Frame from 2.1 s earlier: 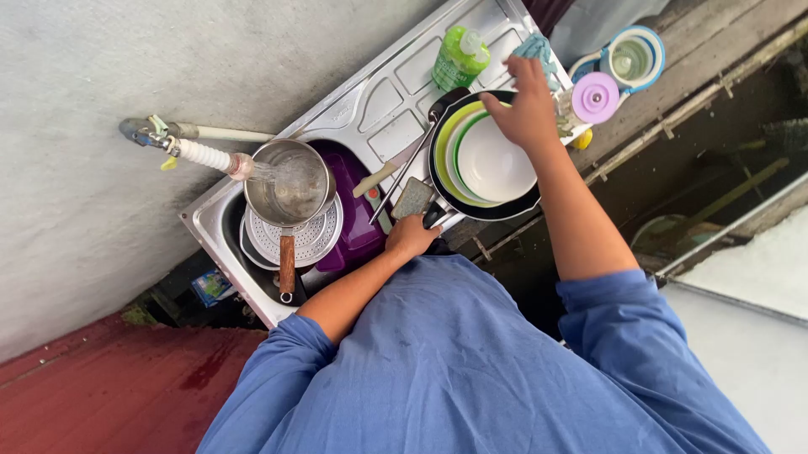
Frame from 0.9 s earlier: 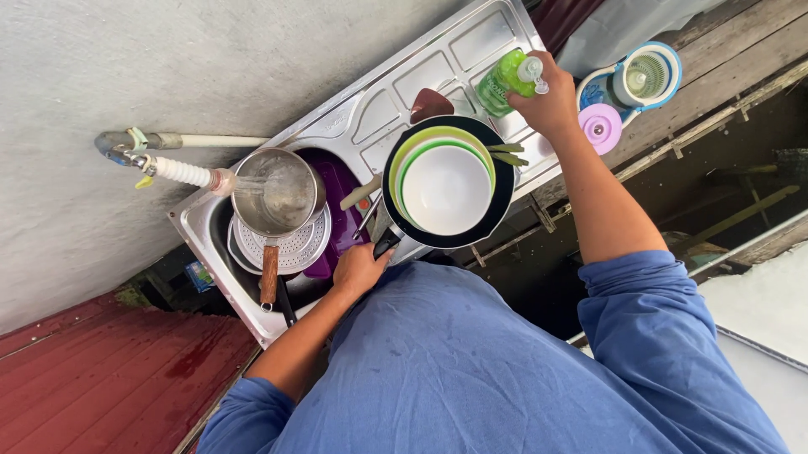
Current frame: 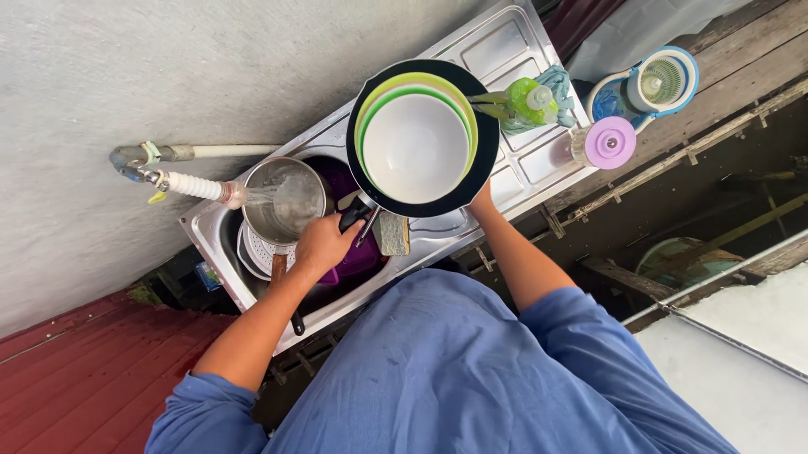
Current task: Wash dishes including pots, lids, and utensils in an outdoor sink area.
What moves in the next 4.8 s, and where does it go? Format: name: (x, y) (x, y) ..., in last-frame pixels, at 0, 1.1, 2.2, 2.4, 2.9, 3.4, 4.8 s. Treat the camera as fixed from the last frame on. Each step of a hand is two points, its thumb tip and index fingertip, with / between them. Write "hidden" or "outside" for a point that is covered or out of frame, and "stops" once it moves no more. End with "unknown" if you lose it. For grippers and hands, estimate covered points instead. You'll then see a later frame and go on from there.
green dish soap bottle: (526, 103) (526, 103) (511, 163) (508, 165) (493, 176) (472, 207) (476, 200)
black frying pan with stacked bowls: (423, 139) (438, 89) (488, 58) stops
clear blender cup with lilac base: (605, 143) (605, 143) (605, 143) (605, 143) (605, 143) (605, 143) (501, 47)
left hand: (362, 222)/(343, 230) (375, 172)/(356, 183) (437, 150)/(421, 164) (452, 150)/(436, 164) (466, 156)/(457, 174) (468, 156)/(463, 169) (451, 156)/(442, 164)
right hand: (454, 170)/(460, 156) (519, 131)/(588, 93) (500, 172)/(534, 147) (500, 175)/(533, 149) (492, 188)/(517, 155) (462, 222)/(492, 193) (486, 79)/(489, 3)

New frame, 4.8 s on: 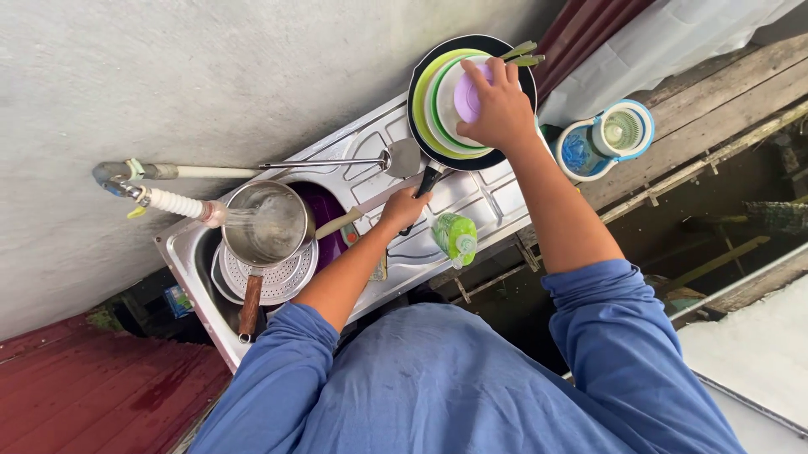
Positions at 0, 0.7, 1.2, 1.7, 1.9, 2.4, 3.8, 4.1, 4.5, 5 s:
green dish soap bottle: (454, 236) (460, 248) (444, 274) (445, 297) (438, 281) (425, 256) (289, 151) (301, 149) (300, 141) (300, 141)
black frying pan with stacked bowls: (470, 103) (470, 102) (468, 110) (463, 105) (466, 107) (456, 108) (402, 113) stops
clear blender cup with lilac base: (476, 96) (466, 79) stops
left hand: (430, 194)/(422, 201) (470, 257)/(471, 240) (458, 302)/(454, 267) (453, 309)/(450, 288) (449, 292)/(442, 274) (442, 262)/(429, 245) (292, 253)/(291, 240) (290, 262)/(288, 255) (224, 316)/(207, 302) (216, 317)/(208, 321)
right hand: (462, 128)/(463, 62) (433, 186)/(430, 188) (411, 198)/(422, 193) (460, 206)/(464, 194) (495, 200)/(503, 178) (536, 152)/(532, 128) (290, 170)/(268, 137) (305, 170)/(281, 136) (336, 188)/(335, 180) (274, 273)/(269, 262)

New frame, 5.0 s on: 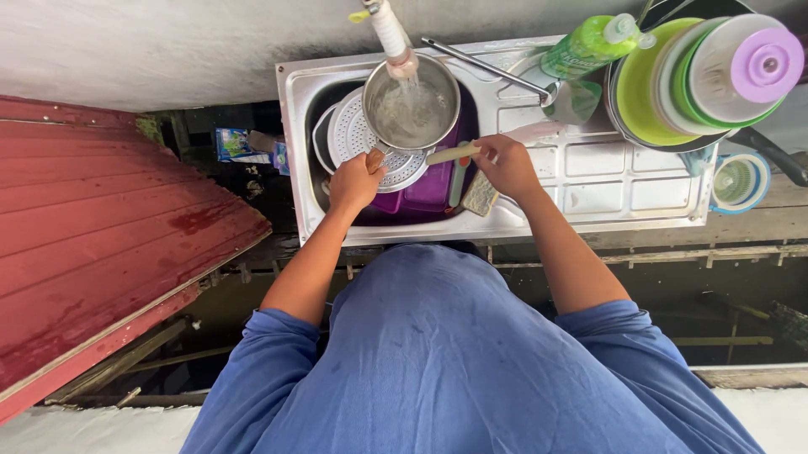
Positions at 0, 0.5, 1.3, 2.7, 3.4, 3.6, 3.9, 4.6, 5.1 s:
green dish soap bottle: (588, 47) (588, 47) (588, 47) (588, 47) (588, 47) (588, 47) (588, 47) (614, 13) (602, 95)
steel saucepan with wooden handle: (412, 102) (408, 131) (407, 130) (415, 166) (474, 167) (489, 155) (498, 109) (508, 95) (523, 84)
left hand: (386, 169)/(369, 168) (362, 191)/(347, 188) (352, 196)/(338, 193) (370, 225)/(362, 222) (422, 232)/(414, 228) (432, 223)/(430, 225) (457, 198)/(449, 194) (477, 167)/(461, 156) (507, 162)/(485, 140)
right hand: (475, 157)/(476, 144) (407, 150)/(401, 140) (386, 123)/(379, 110) (506, 181)/(508, 173) (528, 165)/(530, 155) (568, 113)/(583, 98) (582, 56)/(652, 27) (593, 21)/outside (618, 77)/(598, 77)

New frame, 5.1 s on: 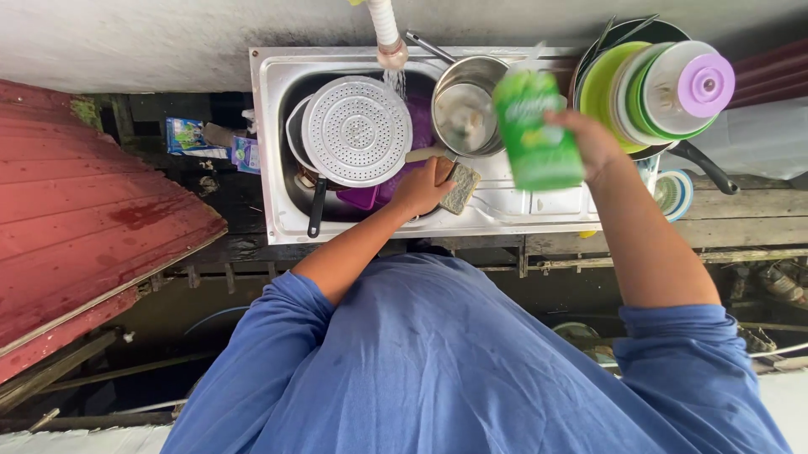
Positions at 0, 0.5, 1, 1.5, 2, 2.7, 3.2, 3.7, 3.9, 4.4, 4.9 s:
green dish soap bottle: (537, 130) (602, 121) (583, 62) (493, 90) (411, 142) (377, 106) (463, 95) (548, 155) (592, 87) (567, 50) (550, 83)
steel saucepan with wooden handle: (475, 107) (481, 101) (480, 107) (486, 115) (486, 115) (486, 115) (486, 115) (486, 115) (486, 115) (495, 115) (468, 115)
left hand: (453, 184)/(434, 161) (448, 201)/(432, 171) (452, 204)/(439, 173) (417, 198)/(410, 186) (304, 212)/(299, 204) (296, 220)/(292, 213) (306, 208)/(303, 199) (337, 194)/(333, 185) (370, 196)/(365, 186) (464, 194)/(458, 192) (440, 197)/(433, 197)
right hand: (550, 115)/(535, 111) (587, 139)/(559, 85) (585, 86)/(562, 54) (507, 99)/(467, 75) (420, 135)/(387, 125) (382, 111)/(351, 100) (474, 115)/(437, 71) (554, 165)/(564, 119) (573, 104)/(607, 62) (561, 59)/(591, 19) (578, 87)/(623, 57)

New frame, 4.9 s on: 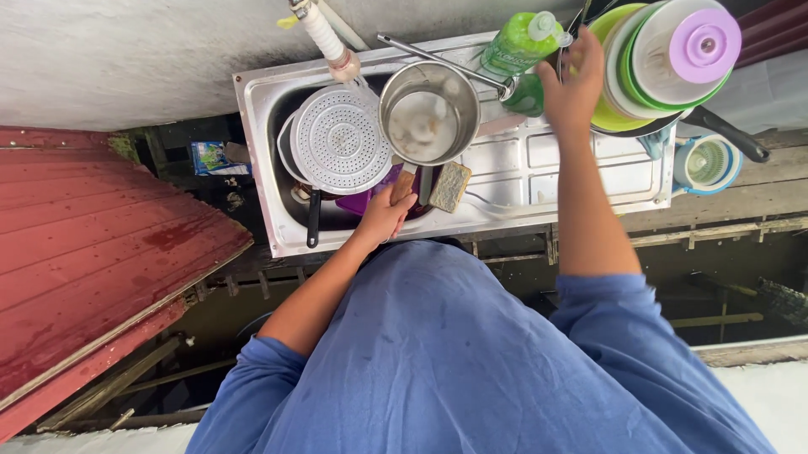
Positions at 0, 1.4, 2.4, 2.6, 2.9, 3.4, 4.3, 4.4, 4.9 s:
steel saucepan with wooden handle: (429, 113) (464, 178) (447, 194) (442, 193) (446, 189) (458, 199) (460, 193) (463, 187) (466, 196)
yellow and grey sponge: (449, 185) (435, 192) (454, 158) (449, 218) (420, 195) (463, 168) (440, 162) (444, 153) (500, 175)
left hand: (415, 198)/(410, 199) (415, 245)/(415, 233) (426, 239)/(425, 231) (421, 240)/(421, 230) (427, 232)/(428, 223) (433, 231)/(428, 238) (437, 231)/(420, 238) (438, 229)/(420, 237) (440, 232)/(426, 238)
right hand: (541, 66)/(582, 28) (438, 204)/(427, 178) (447, 175)/(441, 159) (429, 200)/(434, 176) (422, 223)/(420, 202) (465, 192)/(477, 164) (425, 188)/(427, 178) (437, 169)/(448, 158) (485, 196)/(486, 196)

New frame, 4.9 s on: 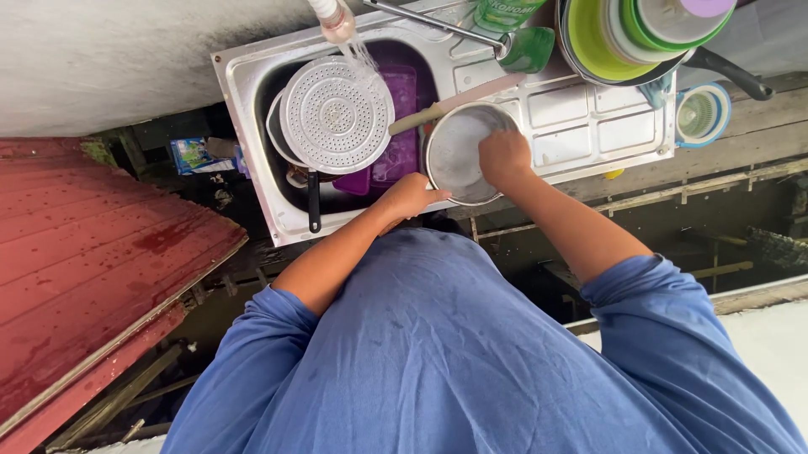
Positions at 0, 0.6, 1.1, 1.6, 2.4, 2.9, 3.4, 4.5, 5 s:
steel saucepan with wooden handle: (475, 153) (469, 146) (468, 145) (476, 144) (430, 126) (429, 128) (419, 142) (333, 154) (345, 151)
yellow and grey sponge: (504, 131) (449, 120) (449, 120) (443, 160) (496, 122) (454, 68) (425, 67) (339, 133) (299, 196)
left hand: (449, 195)/(435, 204) (444, 194)/(441, 195) (445, 197)/(441, 189) (450, 200)/(438, 189) (410, 171)/(404, 189) (391, 170)/(379, 199) (373, 186)/(359, 216) (303, 200)/(307, 207) (308, 185)/(305, 195)
right hand: (490, 155)/(491, 155) (442, 137)/(446, 119) (438, 139)/(445, 118) (443, 151)/(441, 143) (494, 120)/(493, 105) (460, 97)/(464, 66) (425, 80)/(423, 49) (342, 158)/(345, 118) (311, 211)/(288, 194)

